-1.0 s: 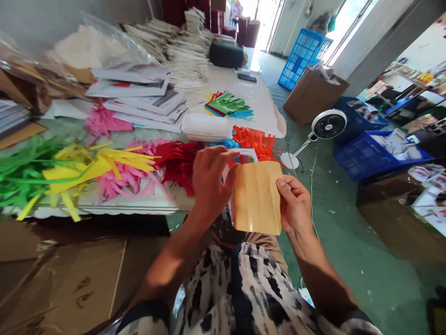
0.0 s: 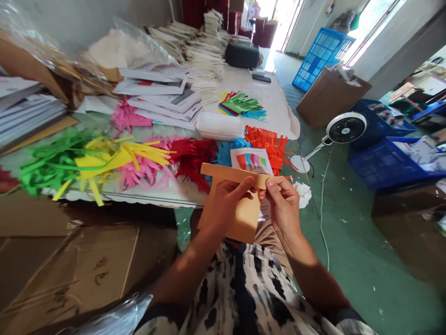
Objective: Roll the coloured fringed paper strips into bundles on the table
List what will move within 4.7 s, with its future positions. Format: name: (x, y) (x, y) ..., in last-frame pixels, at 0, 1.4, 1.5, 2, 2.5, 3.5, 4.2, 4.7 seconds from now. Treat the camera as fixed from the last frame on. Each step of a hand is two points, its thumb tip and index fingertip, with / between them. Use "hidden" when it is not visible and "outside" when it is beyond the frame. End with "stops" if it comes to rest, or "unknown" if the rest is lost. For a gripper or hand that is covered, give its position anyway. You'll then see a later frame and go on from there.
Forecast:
tan glossy paper sheet: (236, 200) (227, 200) (227, 200) (221, 198) (221, 198) (197, 170) stops
white packet with colourful tassel picture: (252, 164) (252, 164) (252, 164) (252, 164) (252, 164) (260, 177) (279, 235) (284, 239)
left hand: (251, 177)/(252, 188) (259, 178)/(242, 197) (259, 179)/(240, 197) (256, 177)/(239, 198) (249, 176)/(243, 193) (258, 159)/(251, 146) (275, 238)/(281, 227) (270, 238)/(270, 229)
right hand: (269, 180)/(267, 186) (266, 194)/(258, 193) (265, 195)/(257, 193) (263, 194)/(256, 190) (264, 193)/(262, 193) (285, 157)/(284, 161) (299, 217)/(300, 215) (312, 222)/(314, 223)

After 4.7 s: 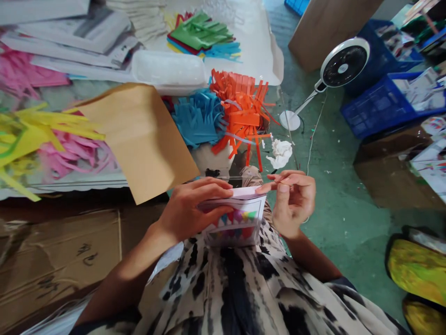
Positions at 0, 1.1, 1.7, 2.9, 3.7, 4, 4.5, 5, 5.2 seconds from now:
white packet with colourful tassel picture: (236, 216) (232, 220) (230, 223) (235, 217) (231, 218) (194, 167) outside outside outside
left hand: (234, 209)/(235, 200) (245, 198)/(253, 192) (244, 196)/(253, 193) (247, 199)/(247, 186) (229, 218)/(231, 166) (161, 182)/(167, 166) outside unknown
right hand: (281, 185)/(283, 186) (262, 211)/(262, 213) (251, 200)/(254, 197) unknown

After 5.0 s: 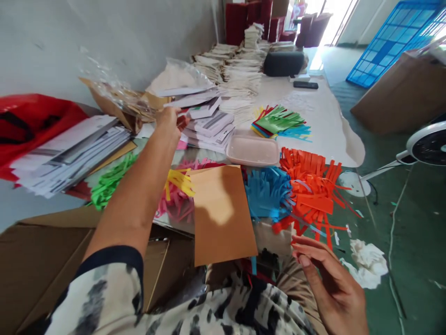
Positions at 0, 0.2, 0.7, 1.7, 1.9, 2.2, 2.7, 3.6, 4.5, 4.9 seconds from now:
tan glossy paper sheet: (222, 214) (222, 214) (222, 207) (219, 172) (290, 194) (350, 232) (369, 262) (351, 286) (342, 307) (345, 303)
right hand: (300, 261)/(294, 250) (303, 269)/(298, 261) (243, 259)/(233, 246) (256, 255)/(328, 202) (315, 249)/(336, 206) (381, 279)/(395, 235) (433, 304)/(409, 269) (437, 296)/(425, 282) (414, 297)/(413, 288) (408, 292)/(408, 282)

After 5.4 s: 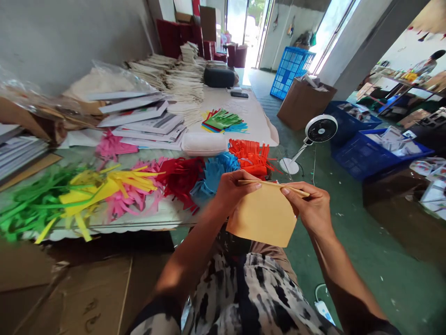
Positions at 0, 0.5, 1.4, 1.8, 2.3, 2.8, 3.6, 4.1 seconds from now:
tan glossy paper sheet: (265, 212) (260, 206) (265, 222) (258, 205) (249, 220) (249, 226) (248, 223) (217, 224)
left hand: (264, 185)/(259, 184) (260, 188)/(258, 184) (252, 178)/(245, 190) (252, 187)/(244, 192) (256, 194)/(249, 200) (255, 199)/(241, 208) unknown
right hand: (282, 190)/(282, 187) (280, 190)/(280, 186) (277, 193)/(276, 192) (283, 189)/(284, 182) (265, 196)/(258, 190) (257, 196)/(252, 191) (255, 195)/(255, 199) (238, 199)/(238, 199)

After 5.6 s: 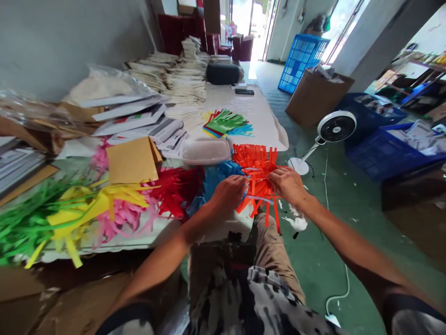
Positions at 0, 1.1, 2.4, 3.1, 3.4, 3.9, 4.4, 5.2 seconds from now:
orange fringed paper strip: (259, 175) (277, 158) (357, 331) (271, 247) (257, 221) (260, 228) stops
left hand: (245, 186)/(250, 183) (255, 181)/(252, 172) outside/(344, 308) (248, 232)/(244, 218) (274, 250)/(274, 221) (267, 252)/(275, 241) (254, 239)/(254, 236) (247, 221)/(241, 224)
right hand: (270, 181)/(267, 183) (291, 124)/(290, 127) (404, 299)/(329, 227) (296, 234)/(295, 224) (280, 214)/(278, 200) (281, 251)/(270, 238) (286, 245)/(276, 234) (274, 226)/(275, 227)

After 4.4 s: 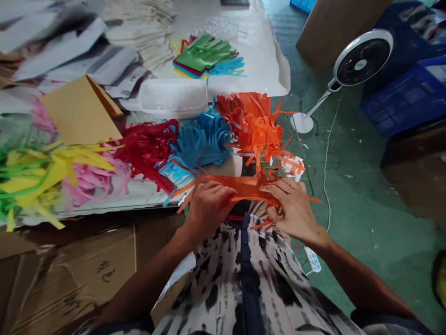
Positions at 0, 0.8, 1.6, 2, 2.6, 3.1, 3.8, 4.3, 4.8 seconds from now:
orange fringed paper strip: (245, 187) (244, 186) (247, 183) (251, 184) (233, 185) (235, 184) (236, 190) stops
left hand: (236, 198)/(237, 196) (230, 181)/(224, 184) (247, 205)/(255, 191) (242, 205)/(251, 193) (204, 201)/(208, 199) (249, 216)/(251, 193) (227, 200)/(230, 197) (221, 186)/(217, 190) (221, 187)/(218, 186)
right hand: (271, 203)/(262, 193) (259, 185)/(262, 186) (260, 184)/(263, 187) (307, 187)/(305, 171) (256, 203)/(252, 193) (267, 199)/(262, 195) (253, 199)/(250, 197) (254, 189)/(259, 192) (252, 188)/(258, 191)

